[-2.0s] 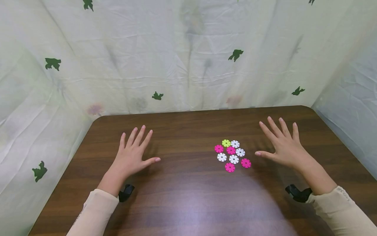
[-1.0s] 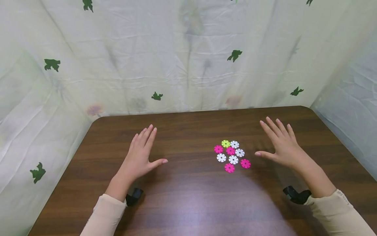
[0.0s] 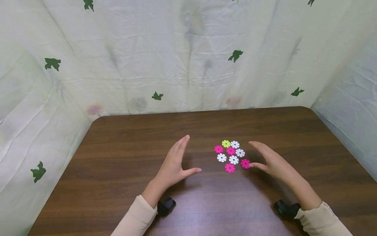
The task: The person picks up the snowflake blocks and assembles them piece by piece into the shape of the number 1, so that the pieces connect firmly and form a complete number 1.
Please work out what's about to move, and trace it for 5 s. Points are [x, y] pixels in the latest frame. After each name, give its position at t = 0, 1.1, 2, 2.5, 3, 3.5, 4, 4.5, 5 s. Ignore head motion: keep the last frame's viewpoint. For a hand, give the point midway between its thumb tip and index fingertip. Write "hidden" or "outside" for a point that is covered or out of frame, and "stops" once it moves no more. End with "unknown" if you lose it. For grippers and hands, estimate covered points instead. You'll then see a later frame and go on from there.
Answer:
white snowflake block: [221, 158] [221, 158] [221, 158] [222, 156] [218, 149] [208, 141] [205, 137] [205, 138] [208, 140]
pink snowflake block: [246, 164] [246, 164] [246, 164] [247, 164] [248, 161] [235, 147] [223, 136] [215, 135] [215, 138]
left hand: [190, 153] [207, 162] [216, 158] [217, 156] [213, 149] [203, 142] [199, 138] [200, 138] [202, 140]
right hand: [245, 155] [239, 163] [239, 163] [240, 163] [240, 159] [230, 148] [217, 138] [211, 138] [211, 141]

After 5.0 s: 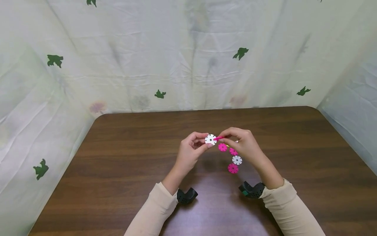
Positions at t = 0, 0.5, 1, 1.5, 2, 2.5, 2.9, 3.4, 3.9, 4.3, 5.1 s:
white snowflake block: [211, 140] [210, 139] [208, 143] [205, 142] stops
pink snowflake block: [219, 138] [218, 138] [216, 142] [214, 141] stops
white snowflake block: [237, 160] [237, 160] [237, 160] [237, 160] [237, 160] [237, 160] [237, 160] [238, 160] [239, 152] [236, 144] [222, 138]
right hand: [214, 140] [213, 139] [211, 141] [212, 139] [226, 141] [232, 155] [231, 159] [232, 159] [234, 152] [231, 144] [218, 139]

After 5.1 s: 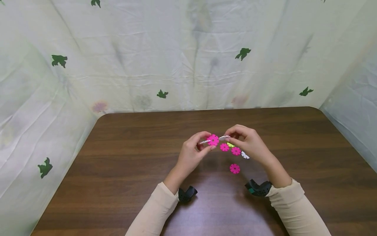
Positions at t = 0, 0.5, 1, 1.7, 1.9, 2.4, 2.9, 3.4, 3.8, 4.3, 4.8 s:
white snowflake block: [204, 142] [206, 143] [206, 144] [203, 149] [202, 150] [201, 149] [200, 149] [200, 149] stops
pink snowflake block: [213, 140] [213, 141] [213, 143] [210, 147] [209, 147] [207, 148] [206, 146] stops
white snowflake block: [224, 138] [222, 139] [220, 140] [218, 144] [217, 145] [215, 145] [214, 145] [213, 145] stops
right hand: [220, 139] [217, 141] [216, 143] [213, 143] [213, 143] [216, 141] [232, 141] [238, 151] [238, 155] [240, 156] [240, 149]

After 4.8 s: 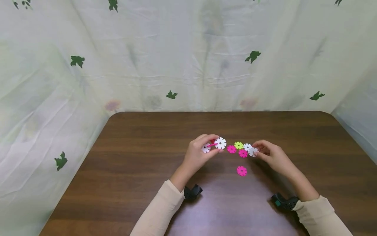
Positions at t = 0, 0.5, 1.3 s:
white snowflake block: [253, 151] [246, 145] [234, 140]
right hand: [247, 151] [242, 144] [230, 140]

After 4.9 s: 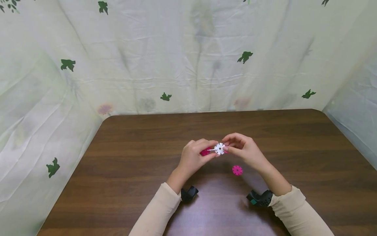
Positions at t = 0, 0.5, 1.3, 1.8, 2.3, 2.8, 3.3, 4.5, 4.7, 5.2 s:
pink snowflake block: [237, 170] [237, 170] [238, 171] [239, 160] [236, 148] [229, 144] [228, 146] [225, 149] stops
right hand: [219, 146] [230, 152] [231, 171] [231, 159] [231, 148] [224, 147] [222, 148] [219, 151] [219, 151] [222, 149]

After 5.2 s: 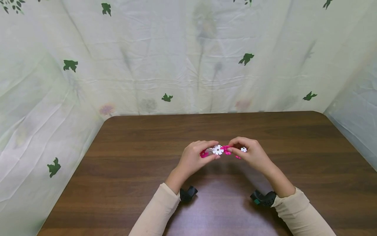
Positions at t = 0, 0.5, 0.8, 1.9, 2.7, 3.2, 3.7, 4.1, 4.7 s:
white snowflake block: [209, 151] [208, 154] [208, 155] [203, 152] stops
white snowflake block: [218, 150] [215, 151] [214, 153] [210, 150] stops
pink snowflake block: [226, 148] [223, 151] [221, 152] [217, 149] stops
pink snowflake block: [238, 157] [238, 157] [238, 157] [238, 157] [239, 154] [240, 155] [240, 151] [238, 146] [228, 144]
right hand: [223, 150] [220, 151] [218, 152] [231, 145] [233, 153] [233, 155] [234, 151] [233, 147] [224, 145]

